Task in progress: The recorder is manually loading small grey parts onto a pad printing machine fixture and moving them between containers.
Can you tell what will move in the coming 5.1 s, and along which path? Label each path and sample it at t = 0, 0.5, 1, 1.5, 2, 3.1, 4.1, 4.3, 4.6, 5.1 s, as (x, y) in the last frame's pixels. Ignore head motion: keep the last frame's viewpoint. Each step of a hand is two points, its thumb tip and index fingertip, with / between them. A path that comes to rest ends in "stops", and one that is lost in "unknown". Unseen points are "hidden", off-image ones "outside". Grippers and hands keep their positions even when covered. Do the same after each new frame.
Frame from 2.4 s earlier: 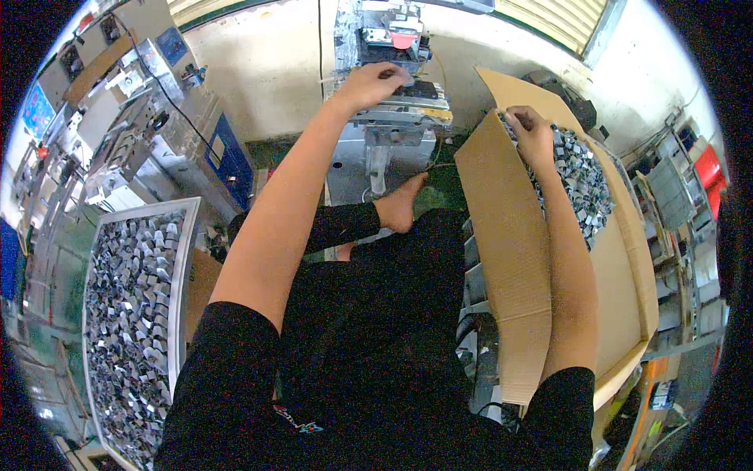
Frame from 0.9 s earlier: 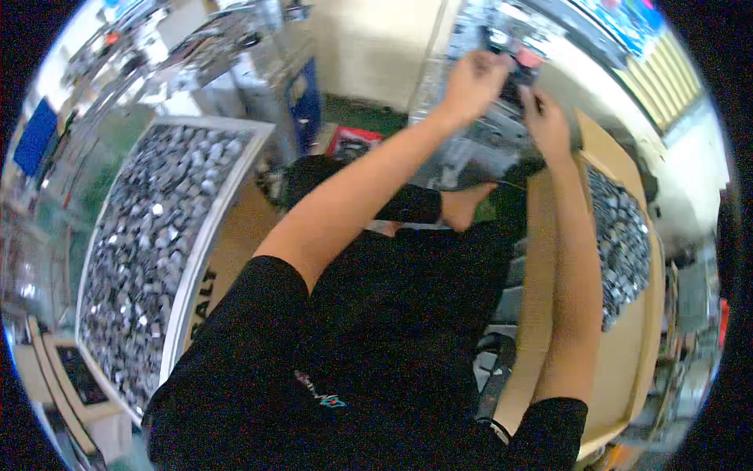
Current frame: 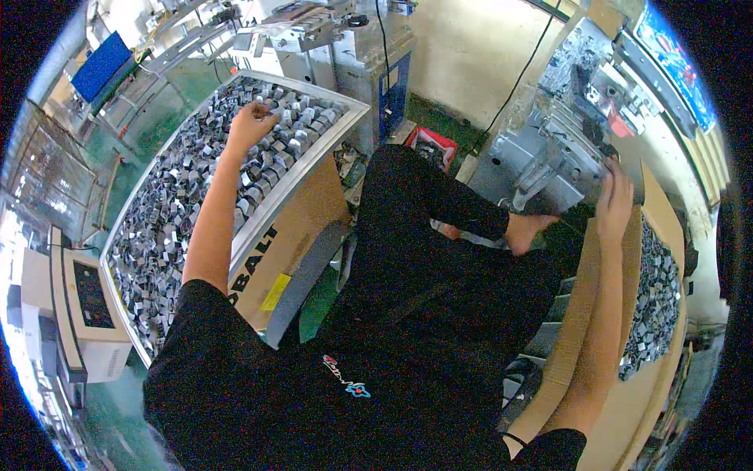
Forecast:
small grey part: (592, 131) (592, 131) (592, 131) (592, 131) (592, 131) (594, 108) (588, 103) (584, 91) stops
small grey part: hidden hidden hidden (663, 260) (672, 249) (608, 133) (592, 130) stops
left hand: (278, 117)/(265, 111) (281, 125)/(267, 117) (270, 97)/(264, 99) (488, 78)/(487, 74) (607, 123)/(602, 113) (603, 108)/(588, 105) (598, 100)/(581, 98) (593, 90)/(578, 94) (594, 92)/(579, 94) (587, 81)/(577, 90)
right hand: (608, 174)/(615, 158) (671, 216)/(673, 213) (646, 242)/(649, 244) (658, 253)/(665, 250) (669, 248)/(674, 237) (610, 141)/(610, 134) (603, 164)/(614, 149) (647, 191)/(648, 183) (664, 260)/(673, 268) (659, 260)/(664, 257)

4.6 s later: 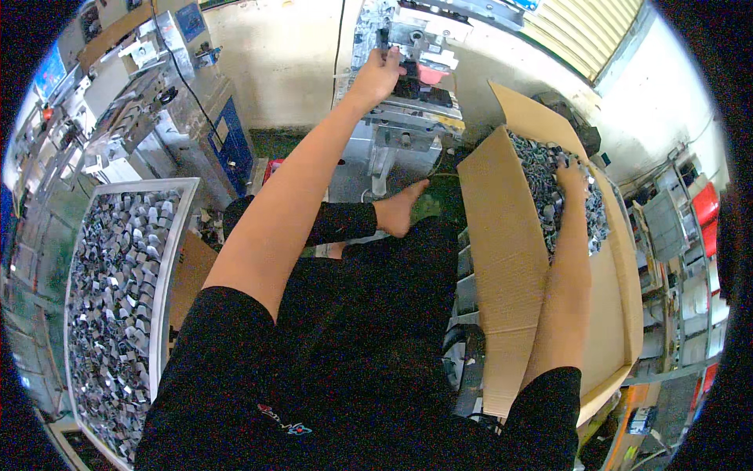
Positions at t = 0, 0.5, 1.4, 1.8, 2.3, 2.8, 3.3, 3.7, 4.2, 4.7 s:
small grey part: (389, 54) (381, 52) (117, 231) (126, 238) hidden hidden hidden hidden hidden hidden
small grey part: hidden hidden hidden hidden hidden (558, 136) (558, 146) (556, 148) (555, 144) (486, 98)
left hand: (398, 47)/(388, 57) (382, 42)/(380, 56) (120, 229)/(113, 226) (133, 239)/(125, 232) (119, 226)/(116, 226) (312, 102)/(310, 89) (396, 64)/(404, 58) (402, 73)/(404, 73) (406, 78)/(412, 75) (423, 89)/(408, 73)
right hand: (560, 158)/(573, 159) (553, 161)/(557, 155) (576, 160)/(582, 157) (577, 155)/(584, 155) (570, 144)/(582, 142) (549, 127)/(558, 126) (551, 138)/(557, 138) (550, 144)/(555, 141) (550, 139)/(556, 137) (486, 102)/(487, 95)

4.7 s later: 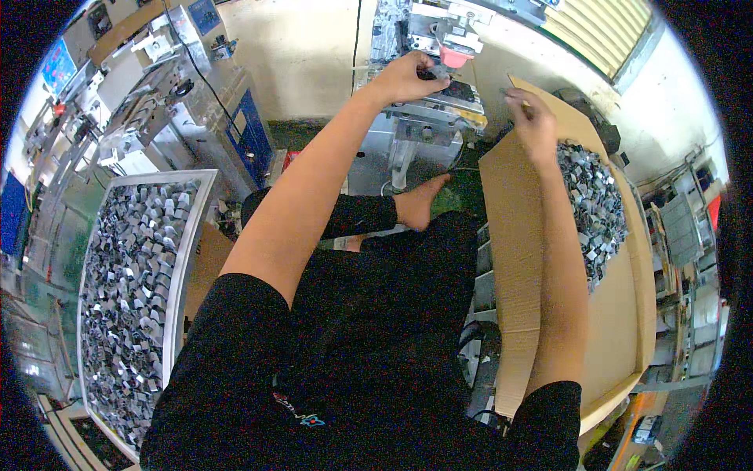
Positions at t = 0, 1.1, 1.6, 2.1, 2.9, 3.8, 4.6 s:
small grey part: (438, 73) (421, 54) (240, 159) (149, 214) (161, 218) hidden hidden
small grey part: (509, 94) (444, 69) (433, 80) (433, 80) (433, 80) (433, 80) (433, 63)
small grey part: hidden hidden hidden hidden hidden (577, 160) (532, 104)
left hand: (446, 83)/(430, 67) (436, 58)/(419, 56) (256, 164)/(247, 150) (157, 214)/(145, 209) (169, 218)/(160, 213) (411, 90)/(406, 90) (444, 64)/(426, 63)
right hand: (509, 98)/(510, 91) (446, 75)/(450, 73) (503, 64)/(493, 64) (579, 162)/(585, 156) (580, 164)/(585, 159) (569, 157)/(579, 155) (532, 109)/(533, 102)

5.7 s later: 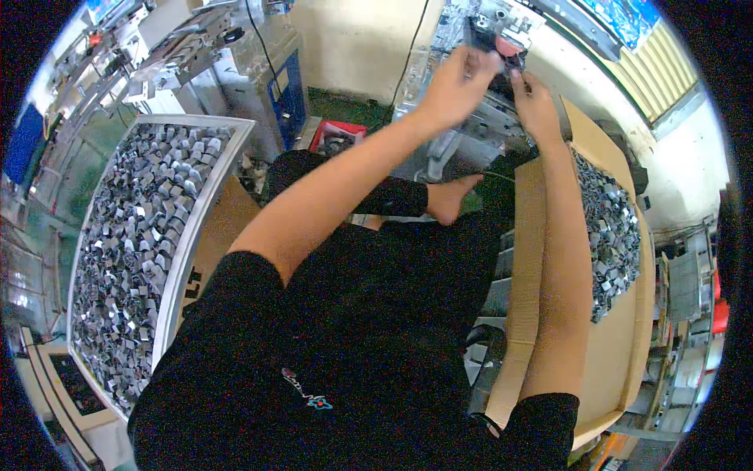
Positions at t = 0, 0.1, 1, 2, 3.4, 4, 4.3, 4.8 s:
small grey part: (488, 60) (465, 104) (199, 151) (198, 161) hidden hidden hidden hidden
small grey part: (513, 73) (494, 79) stops
left hand: (497, 61)/(483, 61) (474, 103)/(461, 93) (207, 160)/(195, 146) (205, 164)/(193, 157) (212, 161)/(198, 143) (313, 179)/(306, 153) (320, 171)/(318, 155) (325, 167)/(322, 170)
right hand: (512, 72)/(517, 76) (510, 78)/(515, 80) (495, 113)/(523, 92) (498, 120)/(521, 100) (613, 205)/(618, 206) (622, 211)/(622, 210) (635, 221)/(638, 214) (636, 199)/(637, 207)

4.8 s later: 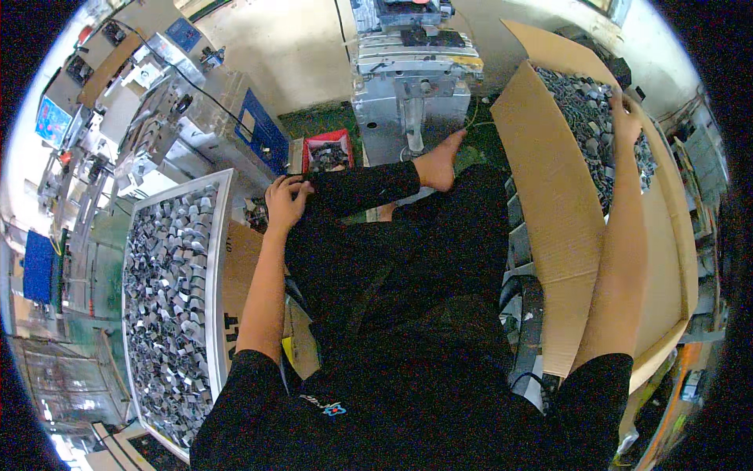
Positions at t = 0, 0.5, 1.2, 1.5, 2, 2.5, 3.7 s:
small grey part: (413, 34) (413, 34) (413, 34) (411, 32) (400, 22) (402, 19) hidden
small grey part: hidden hidden hidden (554, 79) (476, 41) (427, 28) (408, 37)
left hand: (307, 185)/(307, 188) (348, 100)/(333, 83) (438, 49)/(412, 32) (434, 41)/(416, 28) (417, 27)/(399, 25) (413, 15)/(402, 23) (194, 210)/(182, 208)
right hand: (613, 88)/(618, 96) (558, 75)/(564, 68) (548, 84)/(554, 78) (552, 84)/(552, 71) (486, 49)/(485, 38) (434, 36)/(433, 27) (435, 79)/(446, 43)

